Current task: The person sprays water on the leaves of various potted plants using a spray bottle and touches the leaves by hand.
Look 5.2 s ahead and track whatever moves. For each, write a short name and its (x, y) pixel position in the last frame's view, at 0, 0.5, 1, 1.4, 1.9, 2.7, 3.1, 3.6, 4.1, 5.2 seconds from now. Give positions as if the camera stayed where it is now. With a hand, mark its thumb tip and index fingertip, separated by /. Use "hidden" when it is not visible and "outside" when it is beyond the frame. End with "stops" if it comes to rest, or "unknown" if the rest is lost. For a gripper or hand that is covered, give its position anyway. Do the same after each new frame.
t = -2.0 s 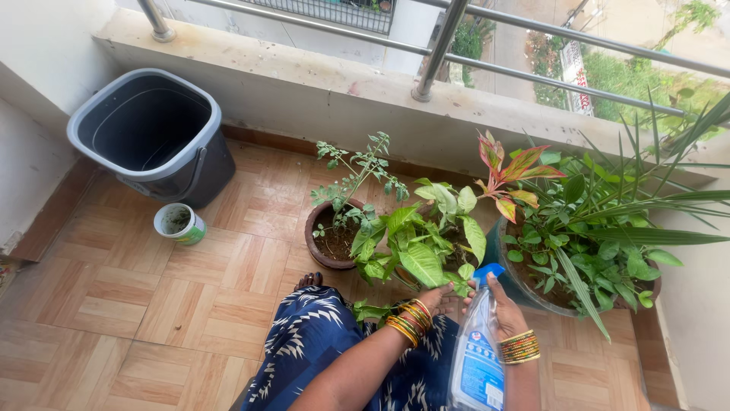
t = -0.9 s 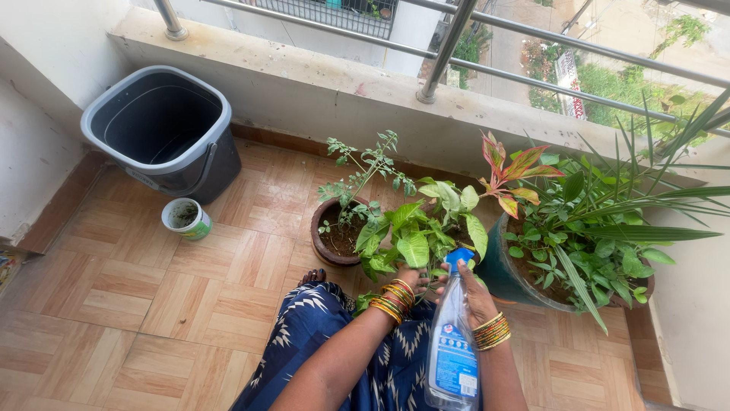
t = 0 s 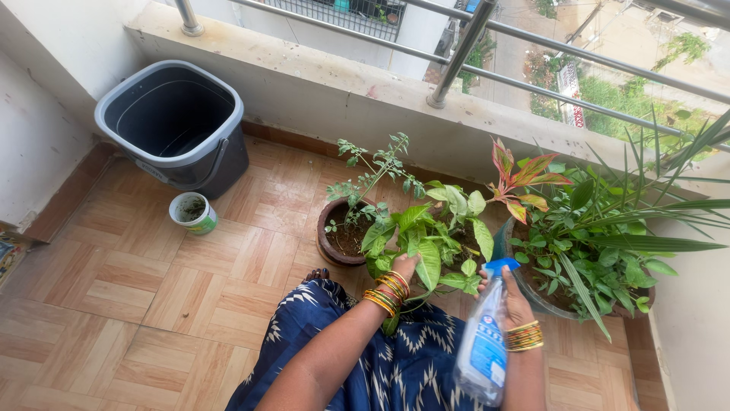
clear spray bottle with blue nozzle: (485, 332) (488, 329) (485, 334) (480, 336) (484, 336) (472, 335) (464, 338) (468, 343) (462, 347) (460, 346)
left hand: (422, 250)/(424, 253) (415, 249)/(435, 259) (471, 293)/(474, 292) (460, 286)/(462, 283) (433, 258)/(436, 256) (435, 261)/(437, 259) (411, 303)/(399, 280) (433, 272)/(419, 276) (432, 263)/(430, 270) (430, 262)/(421, 264)
right hand: (504, 267)/(484, 273) (517, 271)/(494, 276) (509, 269)/(485, 274) (500, 266)/(477, 272) (504, 268)/(482, 274) (483, 266)/(461, 270) (467, 269)/(448, 274) (469, 269)/(447, 275) (458, 277)/(440, 283) (459, 271)/(440, 281)

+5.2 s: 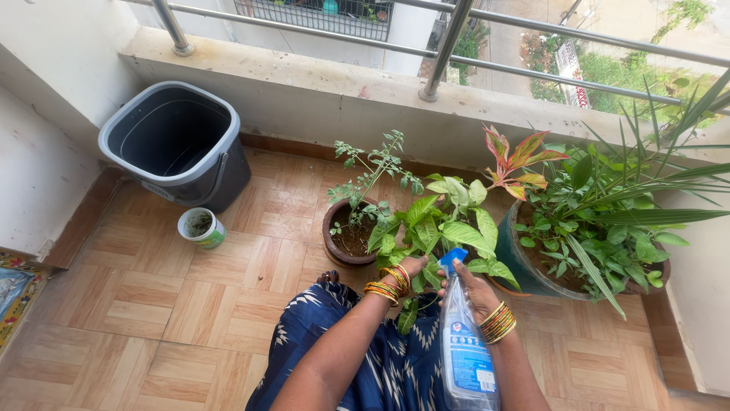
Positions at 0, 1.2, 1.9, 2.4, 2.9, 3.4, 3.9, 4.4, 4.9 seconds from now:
clear spray bottle with blue nozzle: (464, 335) (430, 313) (424, 293) (432, 296) (442, 312) (452, 324) (453, 329) (458, 326) (461, 326)
left hand: (432, 256)/(423, 259) (452, 249)/(456, 272) (449, 228)/(444, 250) (455, 231)/(457, 254) (472, 254)/(472, 275) (486, 265)/(481, 289) (491, 272)/(483, 294) (488, 267)/(489, 293) (493, 268)/(494, 292)
right hand: (456, 261)/(440, 273) (498, 249)/(458, 260) (457, 243)/(451, 249) (452, 257)/(454, 252) (483, 258)/(479, 258) (504, 275)/(499, 278) (492, 264)/(480, 271) (502, 259)/(481, 268) (507, 260)/(482, 268)

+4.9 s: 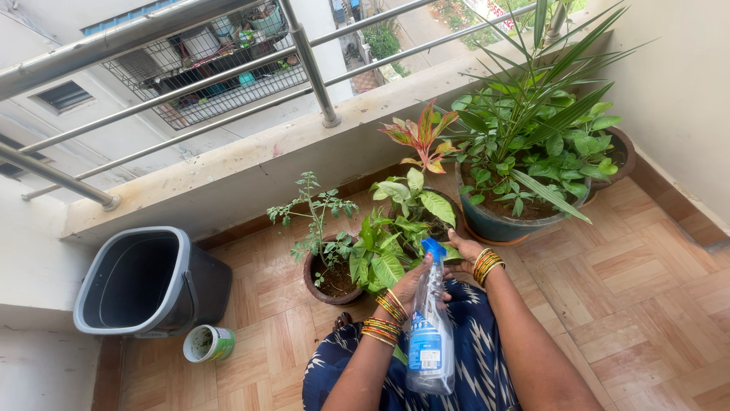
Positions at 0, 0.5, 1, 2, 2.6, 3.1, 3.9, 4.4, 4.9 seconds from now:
clear spray bottle with blue nozzle: (430, 320) (428, 318) (419, 322) (408, 289) (411, 289) (410, 288) (423, 277) (436, 257) (439, 264)
left hand: (425, 254)/(446, 270) (430, 255)/(434, 271) (431, 258)/(433, 272) (395, 232)/(411, 239) (412, 231)/(420, 244) (409, 232)/(418, 244) (386, 221)/(411, 231) (350, 236)/(364, 237) (377, 253)/(372, 261)
right hand: (450, 229)/(437, 248) (447, 229)/(434, 249) (447, 229)/(435, 249) (452, 198)/(459, 204) (439, 220)/(442, 221) (434, 225)/(431, 228) (392, 225)/(394, 238) (421, 195)/(418, 207) (407, 206)/(414, 219)

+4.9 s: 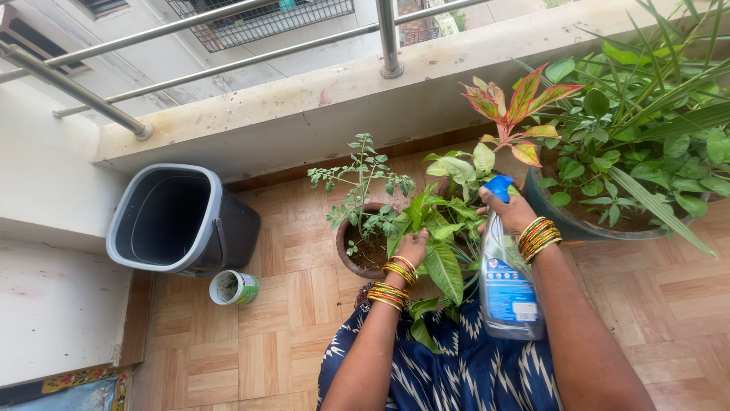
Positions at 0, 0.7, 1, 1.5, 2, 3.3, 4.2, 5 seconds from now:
clear spray bottle with blue nozzle: (505, 265) (507, 267) (498, 270) (498, 269) (492, 274) (504, 287) (505, 288) (501, 294)
left hand: (425, 230)/(416, 236) (400, 223)/(417, 230) (404, 223)/(422, 223) (423, 219)/(452, 222) (396, 208)/(401, 215) (448, 201)/(472, 205) (447, 209)/(445, 210) (452, 217)/(455, 214)
right hand: (483, 191)/(485, 206) (478, 195)/(485, 214) (464, 199)/(469, 215) (467, 196)/(473, 213) (456, 201)/(460, 220) (495, 203)/(489, 225) (496, 203)/(490, 228) (478, 209)/(476, 233)

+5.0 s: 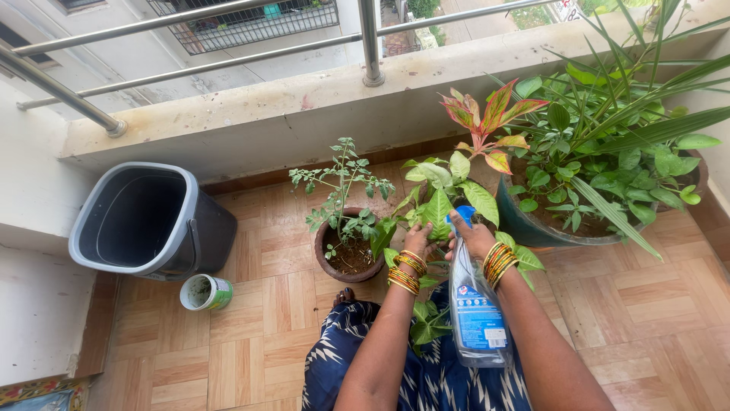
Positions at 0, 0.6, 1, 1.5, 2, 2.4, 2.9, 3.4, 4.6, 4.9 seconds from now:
clear spray bottle with blue nozzle: (474, 293) (476, 287) (478, 285) (499, 277) (493, 280) (493, 287) (489, 289) (493, 288) (487, 291) (484, 295)
left hand: (430, 222)/(432, 220) (435, 224)/(439, 222) (433, 224)/(436, 223) (420, 221)/(406, 221) (420, 209)/(408, 206) (446, 222)/(451, 225) (432, 216)/(451, 227) (435, 222)/(451, 239) (420, 215)/(455, 230) (418, 213)/(451, 228)
right hand: (454, 213)/(452, 237) (467, 206)/(461, 227) (470, 205)/(463, 228) (504, 199)/(494, 223) (494, 200)/(485, 224) (477, 208)/(473, 233) (470, 211)/(469, 237) (476, 209)/(473, 236) (463, 213)/(461, 238) (460, 219)/(461, 244)

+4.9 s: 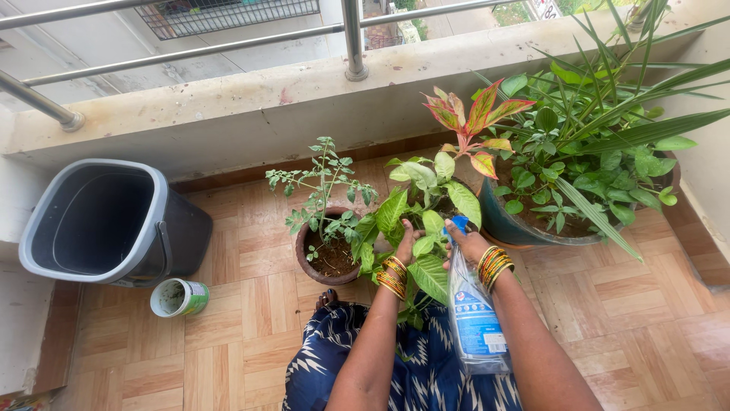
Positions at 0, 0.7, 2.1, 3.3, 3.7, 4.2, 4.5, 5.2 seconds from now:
clear spray bottle with blue nozzle: (472, 300) (470, 295) (444, 336) (457, 316) (474, 326) (478, 331) (470, 329) (486, 334)
left hand: (405, 215)/(438, 229) (403, 219)/(433, 230) (404, 241)/(414, 243) (402, 248)/(408, 243) (388, 246)/(398, 244) (427, 270)/(424, 262) (414, 241)/(417, 239) (432, 274)/(438, 285)
right hand: (448, 222)/(449, 247) (447, 217)/(448, 240) (451, 251)/(441, 269) (476, 236)/(462, 255) (481, 241)/(466, 262) (474, 242)/(458, 264) (463, 242)/(452, 264) (461, 250)/(452, 274)

